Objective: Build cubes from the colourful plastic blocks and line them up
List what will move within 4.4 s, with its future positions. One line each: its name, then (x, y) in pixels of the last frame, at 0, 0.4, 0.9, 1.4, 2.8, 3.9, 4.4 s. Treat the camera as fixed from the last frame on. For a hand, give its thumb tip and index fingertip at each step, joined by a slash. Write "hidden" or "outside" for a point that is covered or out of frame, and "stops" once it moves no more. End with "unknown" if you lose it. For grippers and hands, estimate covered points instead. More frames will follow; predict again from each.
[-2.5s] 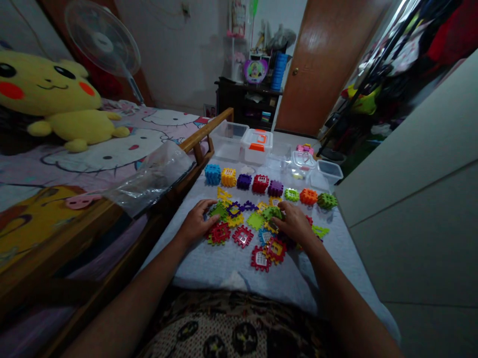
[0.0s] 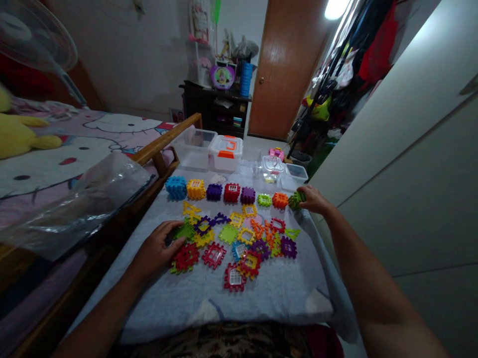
right hand: (301, 204)/(297, 192) (297, 207)/(294, 189) (298, 208)/(292, 193) (279, 223)/(273, 216) (282, 254)/(279, 232) (273, 254)/(263, 239) (260, 256)/(253, 240)

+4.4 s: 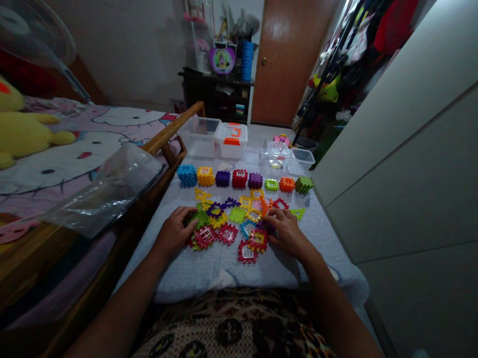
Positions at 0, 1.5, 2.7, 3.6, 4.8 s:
purple window tile: hidden (288, 217) (257, 174) stops
purple plastic tile: hidden (287, 220) (256, 177) hidden hidden
left hand: (197, 219)/(198, 213) (198, 219)/(198, 214) (198, 220)/(198, 214) (197, 219)/(199, 213) (199, 200)/(201, 194)
right hand: (269, 234)/(262, 221) (281, 222)/(287, 211) (254, 181)/(256, 174) (268, 202)/(264, 201) (254, 202)/(254, 200)

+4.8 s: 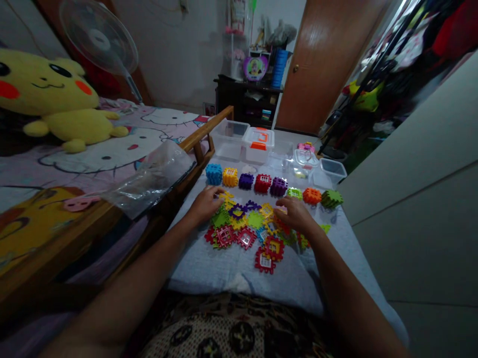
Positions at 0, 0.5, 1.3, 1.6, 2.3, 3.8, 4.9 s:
yellow square tile: hidden (267, 207) (282, 215) (282, 214) (280, 213) (230, 172) (230, 172)
left hand: (223, 199)/(225, 194) (223, 198)/(225, 193) (224, 199)/(225, 194) (224, 199)/(225, 194) (224, 199)/(226, 194) (222, 197)/(227, 194) (238, 218)/(241, 207)
right hand: (276, 210)/(276, 207) (267, 209)/(267, 204) (281, 219)/(282, 216) (283, 220)/(284, 211) (280, 220)/(281, 204) (238, 179)/(238, 164) (278, 212)/(276, 211)

